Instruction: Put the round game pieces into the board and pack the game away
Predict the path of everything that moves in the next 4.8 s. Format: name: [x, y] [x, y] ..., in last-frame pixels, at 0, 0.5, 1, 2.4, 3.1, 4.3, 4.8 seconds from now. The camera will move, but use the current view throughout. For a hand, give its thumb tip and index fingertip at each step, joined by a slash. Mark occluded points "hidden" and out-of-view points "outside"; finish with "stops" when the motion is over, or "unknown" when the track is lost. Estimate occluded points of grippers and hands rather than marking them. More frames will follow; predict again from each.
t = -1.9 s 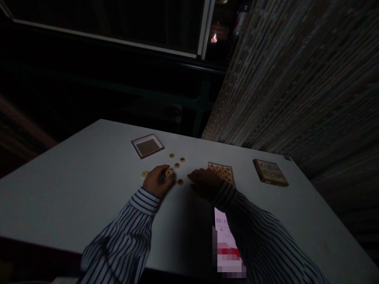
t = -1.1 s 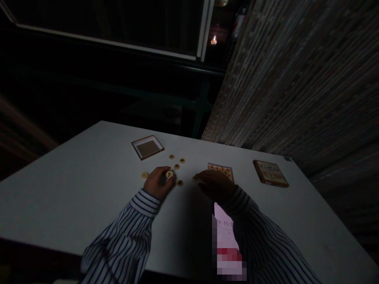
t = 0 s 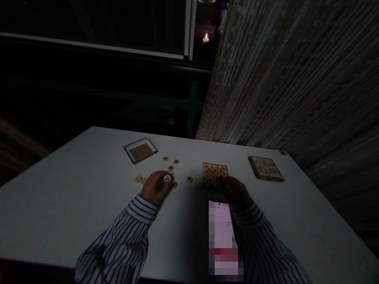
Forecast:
round wooden game piece: [167, 178] [172, 178] [188, 177] [202, 181] [203, 187] hidden [205, 185]
left hand: [169, 181]/[168, 173] [174, 181]/[171, 173] [189, 182]/[188, 173] [203, 186]/[202, 177] [204, 187]/[204, 180] [206, 188]/[207, 182] [205, 189]/[205, 181]
right hand: [220, 182]/[217, 181] [224, 183]/[220, 179] [228, 181]/[225, 177] [231, 180]/[228, 176] [232, 181]/[228, 175] [234, 183]/[229, 177] [233, 184]/[228, 178]

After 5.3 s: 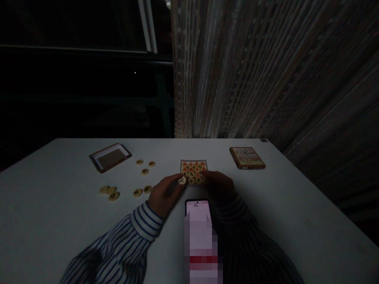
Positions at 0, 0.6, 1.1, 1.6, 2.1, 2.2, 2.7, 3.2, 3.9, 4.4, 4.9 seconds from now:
round wooden game piece: [182, 181] [190, 173] [187, 172] hidden hidden hidden hidden hidden hidden hidden hidden
left hand: [182, 187]/[182, 176] [190, 177]/[189, 169] [188, 177]/[187, 168] [188, 176]/[188, 170] [187, 175]/[187, 170] [185, 175]/[186, 170] [189, 179]/[193, 172] [192, 180]/[195, 175] stops
right hand: [206, 179]/[201, 174] [210, 174]/[205, 170] [190, 167]/[189, 166] [195, 170]/[189, 168] [198, 170]/[192, 166] [200, 169]/[195, 166] [202, 167]/[196, 164] [201, 170]/[197, 168] [200, 174]/[197, 169] [200, 172]/[200, 172] [200, 176]/[200, 175]

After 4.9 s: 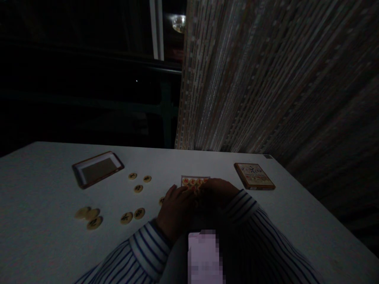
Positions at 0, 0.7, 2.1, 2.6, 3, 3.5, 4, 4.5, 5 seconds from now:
left hand: [193, 204]/[197, 196] [193, 203]/[197, 197] [194, 204]/[197, 197] [194, 204]/[197, 196] [189, 199]/[194, 191] [178, 217]/[181, 203] [183, 219]/[186, 205] [183, 220]/[184, 205] [180, 220]/[183, 206]
right hand: [204, 197]/[202, 195] [204, 198]/[201, 195] [204, 200]/[201, 198] [204, 199]/[201, 196] [209, 191]/[203, 187] [216, 210]/[213, 189] [216, 209]/[211, 194] stops

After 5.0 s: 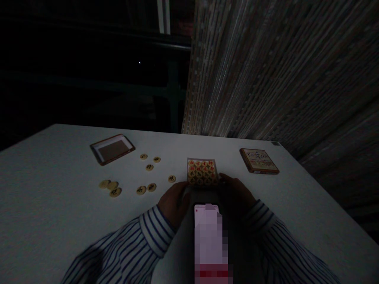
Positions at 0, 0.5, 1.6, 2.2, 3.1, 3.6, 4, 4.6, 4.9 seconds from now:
left hand: [187, 194]/[190, 183] [187, 194]/[189, 183] [187, 194]/[189, 185] [185, 192]/[189, 188] [131, 180]/[132, 179] [140, 188]/[139, 180] [142, 193]/[143, 179] stops
right hand: [220, 187]/[214, 176] [220, 188]/[216, 174] [221, 189]/[216, 175] [220, 189]/[215, 176] [213, 177]/[211, 177] [175, 174]/[174, 172] [159, 182]/[158, 178] [151, 190]/[151, 184] [151, 191]/[151, 184]

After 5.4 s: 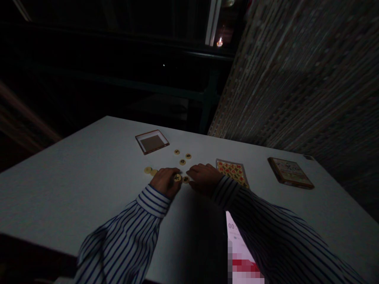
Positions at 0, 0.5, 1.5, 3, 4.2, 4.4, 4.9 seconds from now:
round wooden game piece: [177, 177] [181, 177] [201, 175] [225, 177] [232, 180] [237, 183] [239, 182]
left hand: [178, 181]/[180, 172] [184, 179]/[182, 170] [201, 178]/[202, 166] [225, 181]/[227, 169] [230, 185]/[232, 178] [234, 188]/[236, 180] [239, 192]/[241, 185]
right hand: [191, 182]/[188, 176] [198, 183]/[194, 175] [219, 185]/[213, 174] [244, 186]/[239, 178] [247, 188]/[242, 183] [245, 189]/[240, 184] [243, 190]/[237, 185]

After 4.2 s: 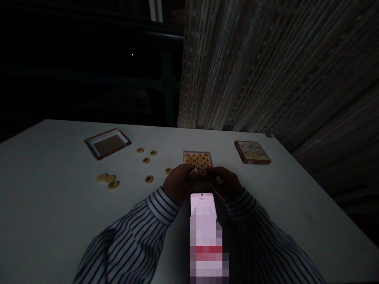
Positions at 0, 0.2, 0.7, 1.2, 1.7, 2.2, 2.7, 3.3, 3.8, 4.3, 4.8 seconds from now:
left hand: [194, 176]/[195, 168] [197, 177]/[198, 170] [201, 181]/[203, 174] [199, 179]/[198, 172] [197, 175]/[196, 170] [196, 174]/[197, 170] [196, 174]/[198, 169] [197, 175]/[199, 169] [198, 176]/[198, 172] [196, 174]/[197, 172] [195, 174]/[199, 170]
right hand: [209, 175]/[205, 171] [207, 176]/[204, 172] [205, 178]/[200, 174] [206, 176]/[204, 171] [206, 176]/[203, 172] [205, 178]/[203, 173] [205, 178]/[203, 174] stops

